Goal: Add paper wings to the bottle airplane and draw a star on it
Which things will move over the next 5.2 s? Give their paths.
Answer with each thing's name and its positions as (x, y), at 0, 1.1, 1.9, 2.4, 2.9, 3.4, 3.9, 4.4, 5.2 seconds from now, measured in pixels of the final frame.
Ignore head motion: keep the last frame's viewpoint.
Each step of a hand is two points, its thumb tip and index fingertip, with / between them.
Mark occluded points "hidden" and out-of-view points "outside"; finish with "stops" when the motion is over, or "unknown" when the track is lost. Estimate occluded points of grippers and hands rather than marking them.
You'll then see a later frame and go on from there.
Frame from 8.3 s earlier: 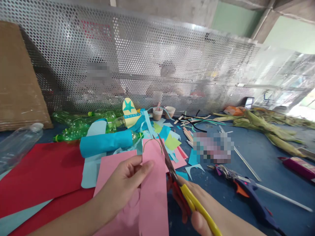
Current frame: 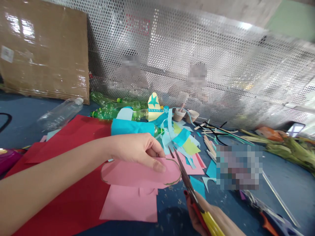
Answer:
yellow and red scissors: hidden hidden hidden (202, 186) (197, 187) (197, 188) (194, 186) (194, 185) (197, 173)
rounded pink paper strip: (141, 173) (147, 163) (149, 130) (153, 134) (153, 139) (157, 128) (159, 128) (158, 129) (166, 145)
left hand: (171, 176)/(160, 174) (163, 151)/(159, 144) (175, 143)/(171, 143) (177, 145)/(174, 145) (178, 146)/(177, 146) (177, 144)/(173, 145) (176, 142)/(174, 145) (176, 143)/(174, 147) (179, 165)/(176, 162)

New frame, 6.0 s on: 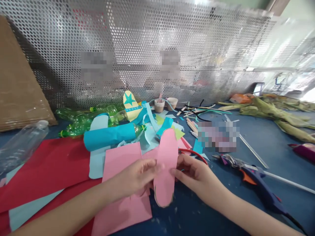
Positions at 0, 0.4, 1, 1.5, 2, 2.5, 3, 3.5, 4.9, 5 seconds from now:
rounded pink paper strip: (166, 167) (164, 175) (168, 163) (168, 177) (173, 166) (184, 177) (167, 174) (166, 179) (173, 156) (173, 156)
left hand: (167, 169)/(167, 178) (162, 156)/(159, 164) (166, 171)/(170, 172) (162, 162)/(154, 143) (160, 158)/(159, 149) (162, 161)/(166, 157) (154, 157)/(152, 140) (156, 157)/(149, 137) (168, 172)/(160, 167) (166, 169)/(162, 168)
right hand: (169, 171)/(172, 174) (173, 174)/(168, 171) (172, 167)/(179, 173) (173, 177)/(167, 179) (180, 170)/(174, 170) (181, 175)/(177, 168) (175, 178)/(167, 179) (178, 177)/(167, 182) (172, 167)/(168, 164) (172, 168)/(168, 165)

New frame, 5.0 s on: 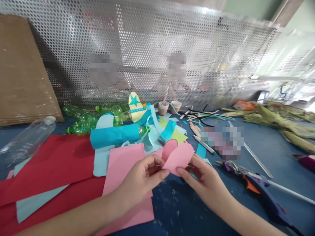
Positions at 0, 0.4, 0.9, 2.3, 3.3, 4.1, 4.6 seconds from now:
rounded pink paper strip: (178, 159) (178, 157) (175, 157) (179, 175) (176, 161) (177, 168) (176, 163)
right hand: (177, 170)/(173, 167) (175, 171)/(171, 168) (174, 171)/(173, 171) (177, 170)/(175, 169) (175, 178)/(174, 169) (176, 178)/(176, 170) (178, 173)/(178, 167)

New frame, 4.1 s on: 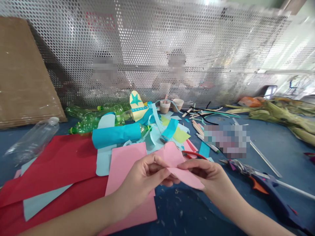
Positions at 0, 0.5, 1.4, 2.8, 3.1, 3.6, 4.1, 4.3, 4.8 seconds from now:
rounded pink paper strip: (179, 168) (178, 163) (180, 172) hidden (182, 172) (179, 174) (184, 167) (175, 175) (181, 168)
blue paper-wrapped bottle airplane: (119, 134) (119, 134) (120, 137) (125, 114) (133, 110) (133, 111) (143, 131) (144, 127) (142, 111)
left hand: (176, 170)/(170, 172) (175, 169)/(170, 167) (100, 143)/(98, 129) (102, 115)/(103, 105) (109, 111)/(111, 105) (109, 109)/(115, 108) (117, 121)/(125, 116) (117, 118)/(124, 113) (129, 121)/(117, 101)

